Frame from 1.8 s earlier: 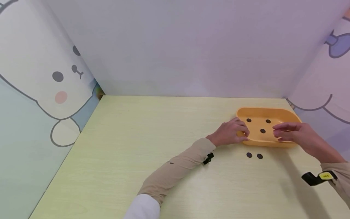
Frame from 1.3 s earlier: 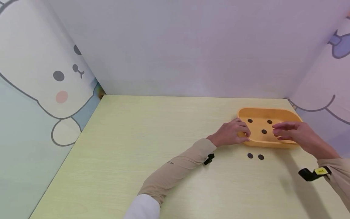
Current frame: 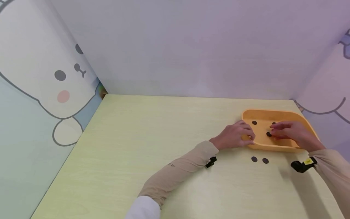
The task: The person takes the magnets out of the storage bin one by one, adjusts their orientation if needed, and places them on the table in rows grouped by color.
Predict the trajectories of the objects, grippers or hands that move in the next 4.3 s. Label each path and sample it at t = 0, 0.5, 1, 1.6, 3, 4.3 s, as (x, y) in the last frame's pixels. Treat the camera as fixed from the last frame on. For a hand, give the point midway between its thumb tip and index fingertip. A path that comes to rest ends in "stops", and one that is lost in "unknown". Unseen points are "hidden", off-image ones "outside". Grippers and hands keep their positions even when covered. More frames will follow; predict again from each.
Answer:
small dark round magnet: (269, 134) (269, 135) (268, 135) (266, 134) (277, 136) (281, 144)
right hand: (276, 131) (271, 134) (269, 136) (269, 133) (281, 136) (285, 145)

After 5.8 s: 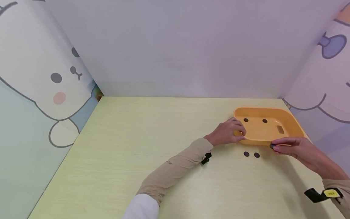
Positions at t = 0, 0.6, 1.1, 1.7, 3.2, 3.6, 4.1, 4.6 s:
small dark round magnet: (273, 146) (271, 150) (269, 152) (267, 154) (265, 156) stops
right hand: (278, 148) (277, 152) (274, 153) (272, 155) (268, 158) (269, 158) (273, 154) (274, 148)

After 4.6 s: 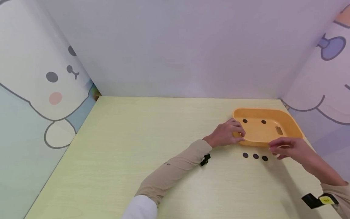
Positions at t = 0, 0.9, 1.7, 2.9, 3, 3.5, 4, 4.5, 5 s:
right hand: (274, 150) (273, 136) (265, 130) (254, 121) (253, 121) (250, 119) (246, 121) stops

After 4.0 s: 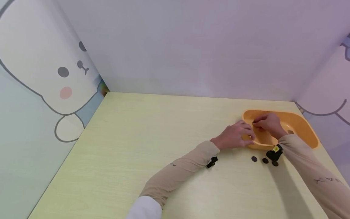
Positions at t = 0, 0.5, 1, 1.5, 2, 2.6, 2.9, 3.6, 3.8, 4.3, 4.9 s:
small dark round magnet: (254, 123) (254, 124) (252, 124) (252, 126) (252, 126) (258, 127) (261, 128) (269, 131) (270, 132) (276, 134) (281, 139)
right hand: (256, 123) (256, 123) (255, 125) (254, 127) (255, 126) (261, 127) (265, 128) (271, 131) (273, 132) (279, 135) (286, 141)

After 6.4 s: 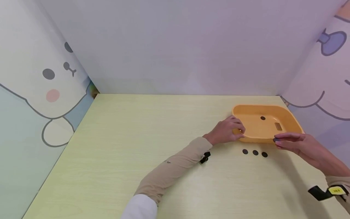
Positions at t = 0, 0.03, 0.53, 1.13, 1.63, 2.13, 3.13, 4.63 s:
small dark round magnet: (276, 140) (276, 140) (279, 144) (280, 147) (279, 150) (277, 152) (273, 153) (273, 155)
right hand: (282, 141) (282, 141) (285, 146) (287, 149) (286, 152) (283, 155) (275, 154) (277, 153)

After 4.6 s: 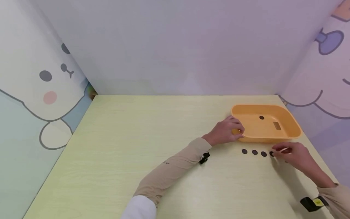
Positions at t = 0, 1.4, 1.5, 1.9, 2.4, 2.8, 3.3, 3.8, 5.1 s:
right hand: (276, 153) (282, 127) (282, 126) (278, 123) (273, 119) (269, 118) (266, 118) (265, 118) (262, 118)

